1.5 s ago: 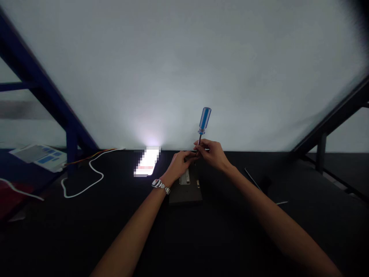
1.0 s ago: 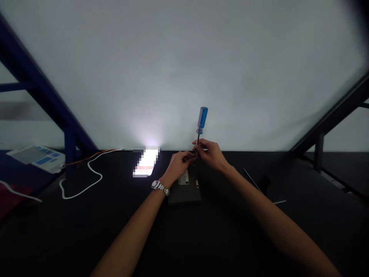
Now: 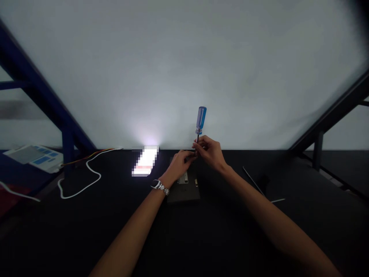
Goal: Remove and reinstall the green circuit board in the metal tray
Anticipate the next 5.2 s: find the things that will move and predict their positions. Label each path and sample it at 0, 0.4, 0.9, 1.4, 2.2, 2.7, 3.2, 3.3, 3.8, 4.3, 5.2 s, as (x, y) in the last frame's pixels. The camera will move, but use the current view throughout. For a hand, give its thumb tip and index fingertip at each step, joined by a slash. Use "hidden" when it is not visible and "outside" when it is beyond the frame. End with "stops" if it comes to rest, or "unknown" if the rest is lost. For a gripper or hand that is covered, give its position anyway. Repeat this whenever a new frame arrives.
blue-handled screwdriver: (199, 130) (198, 130) (202, 129) (208, 127) (206, 159) (206, 160) (215, 159) (210, 159) (207, 165) (204, 162) (218, 189)
metal tray with green circuit board: (184, 182) (184, 182) (184, 182) (184, 182) (184, 182) (184, 182) (184, 182) (184, 182) (184, 182) (188, 182) (195, 171)
left hand: (196, 158)/(197, 155) (196, 157)/(196, 158) (194, 157)/(197, 155) (192, 162)/(192, 162) (194, 166)/(193, 168) (194, 167)/(193, 168) (175, 161)/(175, 162) (174, 163)/(176, 164) (174, 165)/(177, 162) (187, 173)/(187, 163) (172, 155)/(182, 169)
right hand: (194, 144)/(195, 144) (194, 146)/(194, 140) (197, 144)/(195, 142) (201, 139)/(200, 138) (201, 166)/(200, 167) (201, 168)/(200, 168) (210, 165)/(209, 167) (210, 168)/(209, 171) (210, 174)/(212, 176) (199, 176)/(204, 178) (207, 177)/(212, 167)

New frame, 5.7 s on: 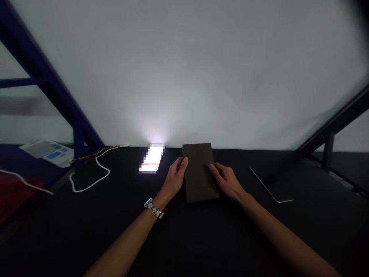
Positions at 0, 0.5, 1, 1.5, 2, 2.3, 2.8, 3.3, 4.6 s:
blue-handled screwdriver: (226, 187) (226, 187) (226, 187) (226, 187) (226, 187) (226, 187) (228, 159) (201, 128) (198, 134)
metal tray with green circuit board: (199, 167) (191, 169) (203, 186) stops
dark gray metal cover: (199, 172) (220, 157) (227, 141) (185, 146) (192, 153) (188, 150) stops
left hand: (188, 158)/(190, 166) (179, 153)/(184, 162) (198, 173)/(190, 169) (194, 177)/(188, 169) (193, 177)/(190, 164) (195, 165)/(192, 160) (205, 154)/(204, 159) (194, 155)/(199, 153) (196, 159)/(198, 156)
right hand: (211, 167)/(212, 176) (229, 154)/(224, 163) (229, 150)/(227, 153) (190, 154)/(190, 153) (200, 158)/(195, 156) (214, 158)/(215, 158) (223, 159)/(226, 165) (195, 141)/(196, 142) (197, 147)/(195, 145)

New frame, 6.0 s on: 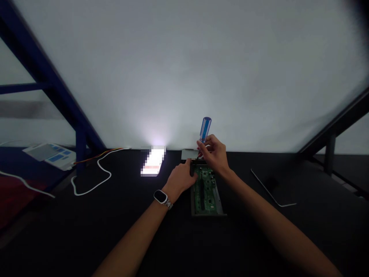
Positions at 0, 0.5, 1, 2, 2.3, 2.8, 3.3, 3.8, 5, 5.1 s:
left hand: (194, 173)/(192, 165) (192, 172)/(192, 166) (194, 172)/(193, 166) (197, 158)/(195, 160) (197, 159)/(198, 157) (197, 159)/(196, 160) (197, 160)/(198, 157) (197, 160)/(195, 163) (198, 160)/(198, 156) (197, 160)/(198, 154)
right hand: (198, 142)/(204, 146) (197, 142)/(200, 145) (199, 143)/(199, 144) (195, 145)/(198, 147) (195, 147)/(196, 149) (194, 150)/(196, 144) (195, 147)/(196, 152) stops

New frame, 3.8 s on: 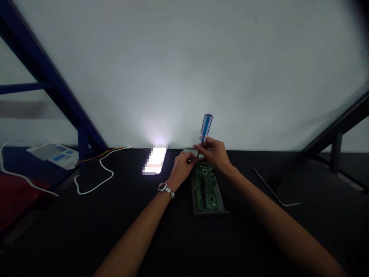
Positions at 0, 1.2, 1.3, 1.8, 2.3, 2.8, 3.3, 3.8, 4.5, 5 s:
left hand: (199, 159)/(197, 162) (200, 159)/(200, 155) (199, 159)/(200, 153) (200, 159)/(199, 159) (199, 160)/(199, 160) (198, 160)/(200, 159) (197, 159)/(200, 157) (197, 160)/(199, 157) (194, 159)/(195, 158) (193, 161)/(196, 161)
right hand: (195, 146)/(200, 149) (197, 146)/(200, 149) (198, 147)/(198, 148) (197, 148)/(201, 150) (198, 149)/(195, 143) (199, 148)/(194, 143) (198, 148)/(196, 147) (198, 149)/(197, 149) (201, 147)/(202, 148) (201, 150)/(202, 150)

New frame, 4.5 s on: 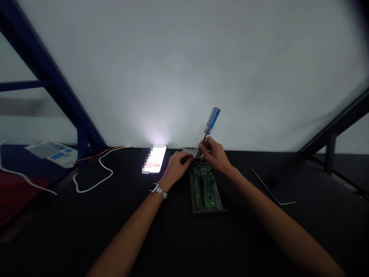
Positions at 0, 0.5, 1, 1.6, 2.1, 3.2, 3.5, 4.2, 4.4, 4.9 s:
blue-handled screwdriver: (207, 132) (208, 135) (208, 135) (208, 136) (211, 133) (224, 152) (221, 157) stops
left hand: (193, 159)/(195, 158) (192, 161)/(195, 160) (192, 161)/(194, 161) (192, 161)/(195, 161) (192, 162)/(194, 162) (194, 164)/(195, 164) (194, 165)/(195, 165) (187, 160)/(187, 160) (186, 162)/(187, 162) (184, 166)/(184, 163)
right hand: (200, 147)/(201, 147) (200, 149)/(201, 149) (201, 149)/(201, 149) (201, 150)/(201, 149) (203, 146)/(205, 147) (215, 159)/(216, 160) (213, 162)/(214, 163) stops

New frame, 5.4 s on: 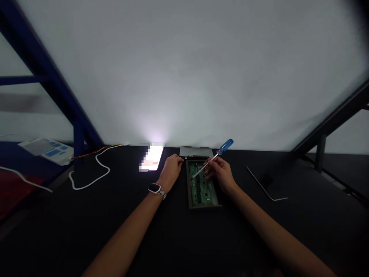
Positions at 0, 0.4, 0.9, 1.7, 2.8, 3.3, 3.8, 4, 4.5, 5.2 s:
blue-handled screwdriver: (216, 155) (225, 149) (224, 143) (200, 136) (202, 136) (199, 136) stops
left hand: (181, 162)/(186, 163) (189, 158)/(193, 157) (190, 164)/(194, 165) (195, 160)/(198, 158) (194, 161)/(195, 162) (194, 161)/(194, 163) (195, 158)/(198, 153) (196, 157)/(199, 157) (196, 158)/(195, 159) (195, 159)/(193, 160)
right hand: (209, 161)/(209, 161) (216, 156)/(218, 151) (214, 154)/(217, 143) (195, 150)/(194, 139) (197, 139)/(202, 142) (194, 139)/(201, 143) (196, 139)/(201, 143) (196, 139)/(198, 142) (193, 146)/(197, 149) (194, 147)/(194, 145)

